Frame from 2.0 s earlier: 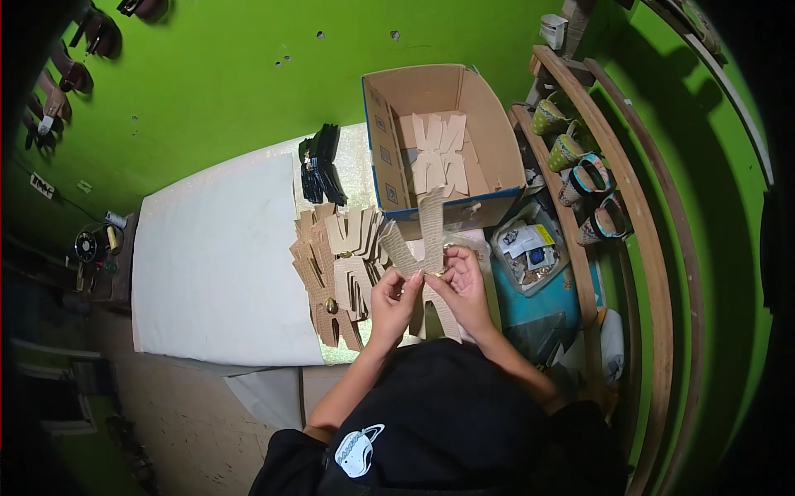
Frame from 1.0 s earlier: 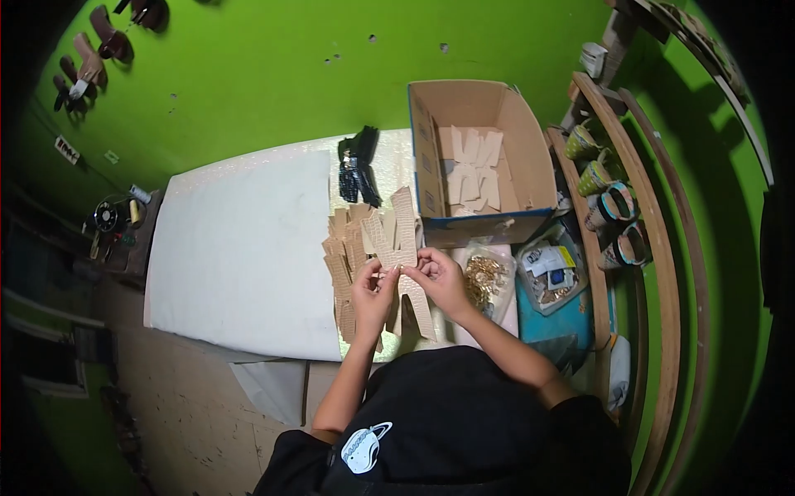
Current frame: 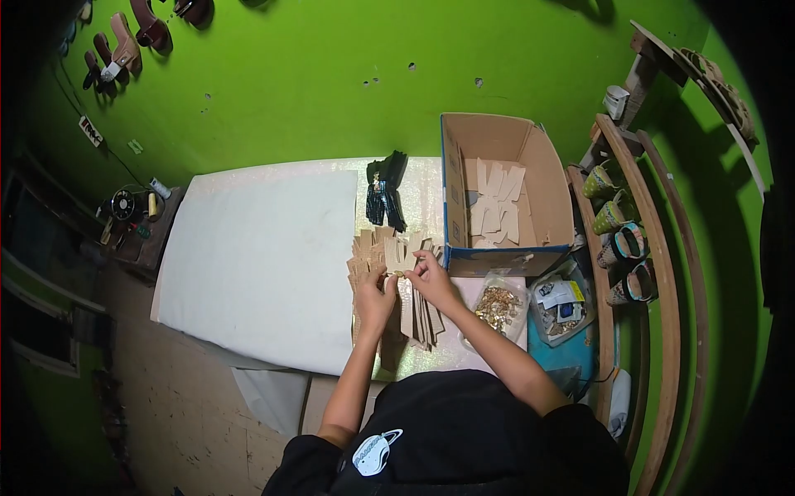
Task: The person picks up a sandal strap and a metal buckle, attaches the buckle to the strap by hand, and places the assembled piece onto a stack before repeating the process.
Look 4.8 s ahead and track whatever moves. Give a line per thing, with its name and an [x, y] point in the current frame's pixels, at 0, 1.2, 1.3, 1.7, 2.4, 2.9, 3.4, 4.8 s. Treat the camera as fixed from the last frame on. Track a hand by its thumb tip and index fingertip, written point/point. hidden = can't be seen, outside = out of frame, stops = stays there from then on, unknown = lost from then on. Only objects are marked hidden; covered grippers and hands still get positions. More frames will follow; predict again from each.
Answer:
beige H-shaped sandal strap with gold buckle: [402, 273] [405, 275] [406, 275] [406, 276] [411, 281] [418, 289] [419, 293] [405, 282]
left hand: [393, 277]/[383, 267] [401, 288]/[391, 274] [400, 288]/[391, 274] [403, 285]/[393, 273] [410, 288]/[407, 277] [417, 294]/[414, 284] [411, 295]/[411, 288] [395, 281]/[394, 280]
right hand: [408, 274]/[416, 257] [417, 275]/[412, 268] [416, 276]/[410, 269] [413, 276]/[410, 270] [422, 279]/[420, 275] [427, 285]/[428, 278] [425, 291]/[429, 283] [406, 277]/[414, 283]

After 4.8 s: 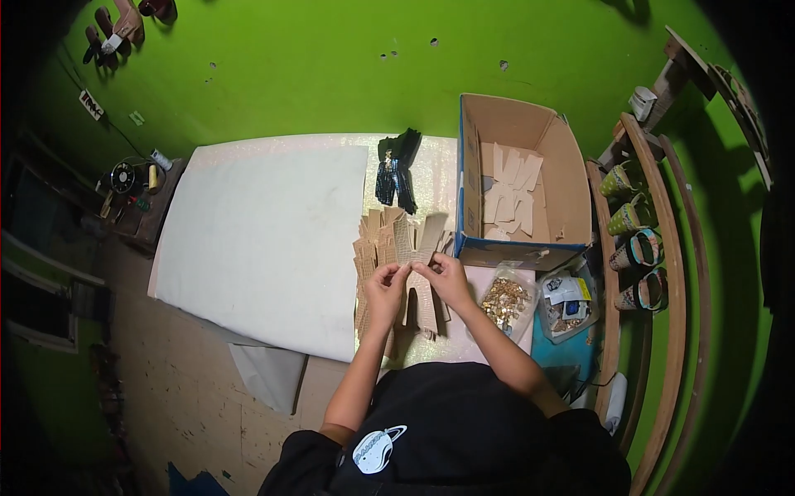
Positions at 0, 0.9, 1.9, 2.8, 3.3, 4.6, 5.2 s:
beige H-shaped sandal strap: [513, 187] [513, 187] [516, 187] [535, 165] [585, 154] [470, 294] [468, 293]
left hand: [405, 268]/[403, 266] [399, 271]/[390, 259] [508, 179]/[505, 164] [527, 156]/[527, 128] [584, 145]/[582, 138] [469, 289]/[469, 282] [467, 288]/[468, 283]
right hand: [416, 264]/[424, 270] [414, 262]/[423, 247] [522, 192]/[523, 196] [556, 164]/[553, 159] [642, 118]/[651, 94] [490, 321]/[488, 319] [482, 329]/[482, 323]

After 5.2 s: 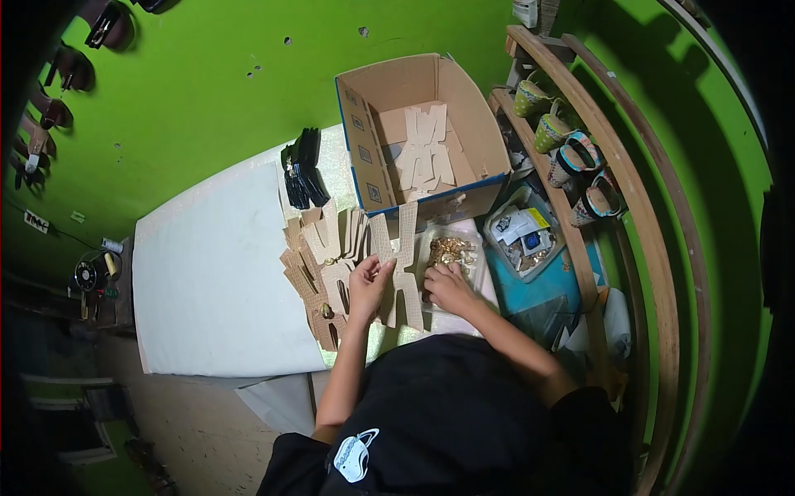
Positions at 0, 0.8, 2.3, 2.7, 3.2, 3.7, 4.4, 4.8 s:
beige H-shaped sandal strap: [396, 267] [414, 266] [416, 270] [429, 283] [436, 293] [440, 299] stops
small gold metal buckle: hidden [430, 270] [420, 268] [426, 282] [436, 295] [444, 301] stops
left hand: [391, 263]/[391, 257] [405, 266]/[411, 264] [404, 267]/[412, 267] [418, 285]/[423, 266] [424, 298]/[429, 275] [426, 297]/[429, 277] [424, 296]/[430, 281] [432, 295]/[436, 277]
right hand: [432, 297]/[429, 290] [441, 270]/[440, 265] [437, 281]/[425, 264] [444, 293]/[438, 282] [452, 299]/[450, 290] [449, 309]/[448, 297] [443, 304]/[448, 298] [452, 303]/[455, 293]

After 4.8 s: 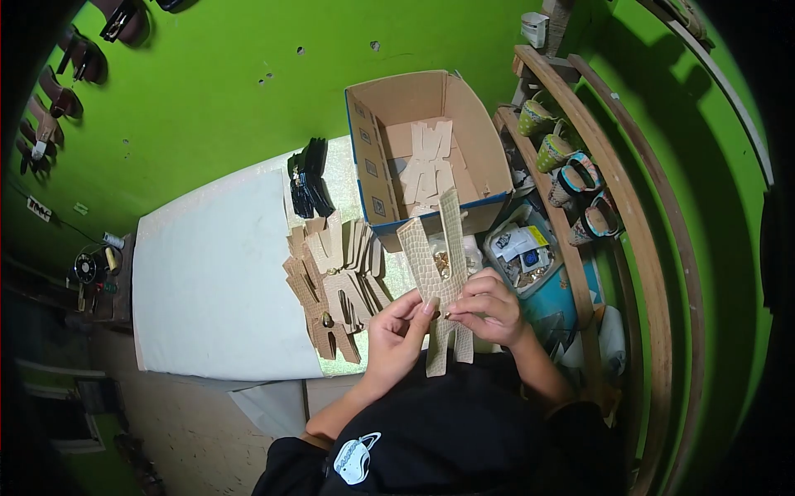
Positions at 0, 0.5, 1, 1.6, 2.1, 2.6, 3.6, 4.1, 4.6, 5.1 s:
small gold metal buckle: [445, 315] [443, 317] [441, 317] [447, 321] [445, 316] [442, 312] [461, 312] [453, 315] [449, 314] [458, 313]
left hand: [432, 308]/[437, 291] [443, 328]/[438, 289] [441, 326]/[436, 289] [440, 330]/[438, 293] [434, 319]/[438, 298] [430, 315]/[435, 299] [439, 308]/[440, 293] stops

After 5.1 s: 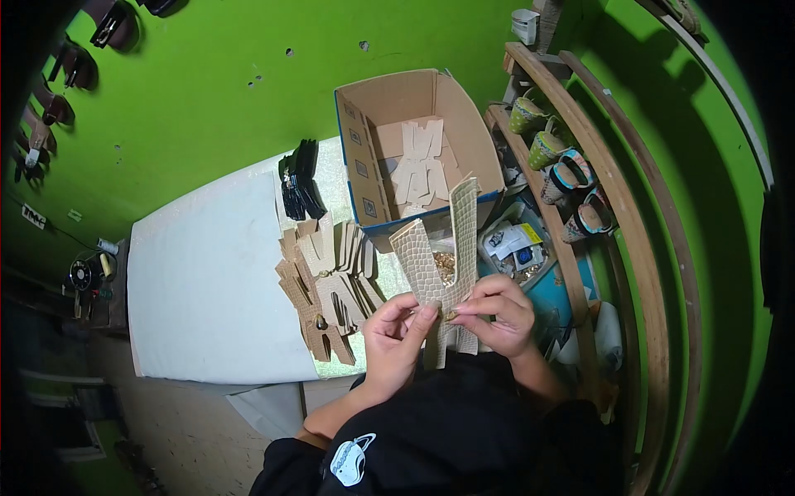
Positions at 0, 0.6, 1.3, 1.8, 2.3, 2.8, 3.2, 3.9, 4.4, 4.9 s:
beige H-shaped sandal strap: [447, 314] [446, 316] [444, 309] [437, 306] [450, 309] [457, 340] [455, 340] [451, 335] [446, 329] [358, 291]
small gold metal buckle: [450, 315] [448, 316] [447, 307] [438, 307] hidden hidden hidden hidden hidden [357, 291]
left hand: [429, 313]/[430, 298] [431, 319]/[428, 297] [430, 312]/[429, 292] [425, 311]/[422, 297] [440, 333]/[446, 315] [447, 364]/[458, 360] [449, 362]/[457, 358] [444, 359]/[445, 344] [443, 355]/[440, 335] [347, 299]/[344, 293]
right hand: [454, 319]/[460, 307] [454, 322]/[465, 307] [456, 312]/[469, 295] [447, 307]/[455, 298] [463, 307]/[464, 306] [470, 345]/[471, 334] [469, 342]/[472, 335] [451, 339]/[450, 317] [452, 325]/[448, 314] [363, 296]/[363, 293]

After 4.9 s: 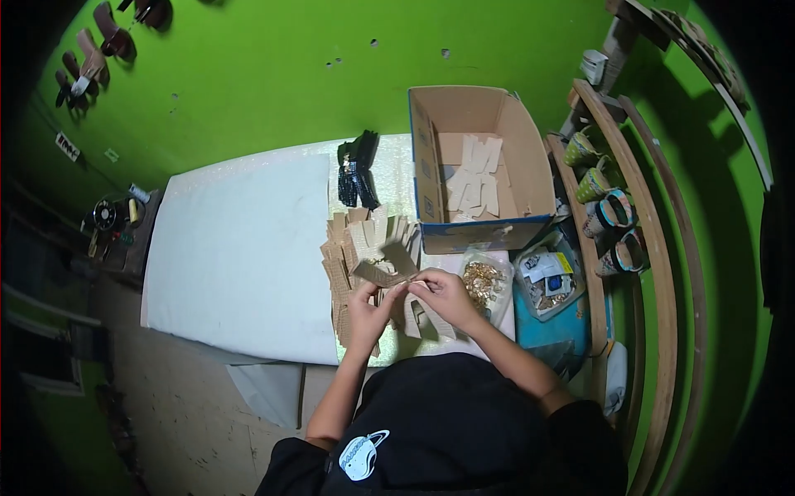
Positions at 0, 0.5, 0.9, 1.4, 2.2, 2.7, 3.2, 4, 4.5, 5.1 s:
beige H-shaped sandal strap: [407, 283] [374, 259] stops
small gold metal buckle: [409, 283] [373, 258] [372, 255] [373, 256] hidden hidden hidden hidden [376, 257] [376, 257]
beige H-shaped sandal strap: hidden hidden hidden hidden [479, 182] [471, 190] [471, 194] [491, 149] [447, 264] [436, 273]
left hand: [399, 288]/[396, 282] [365, 257]/[354, 245] [367, 257]/[355, 242] [367, 259]/[348, 244] [464, 167]/[468, 146] [463, 195]/[457, 183] [467, 200]/[460, 188] [483, 147]/[483, 145] [443, 263]/[441, 271] [436, 274]/[431, 283]
right hand: [412, 289]/[412, 285] [379, 270]/[379, 249] [380, 268]/[384, 245] [384, 269]/[387, 246] [483, 176]/[480, 171] [473, 196]/[481, 201] [477, 193]/[480, 195] [502, 192]/[502, 184] [499, 287]/[497, 285] [466, 302]/[467, 297]

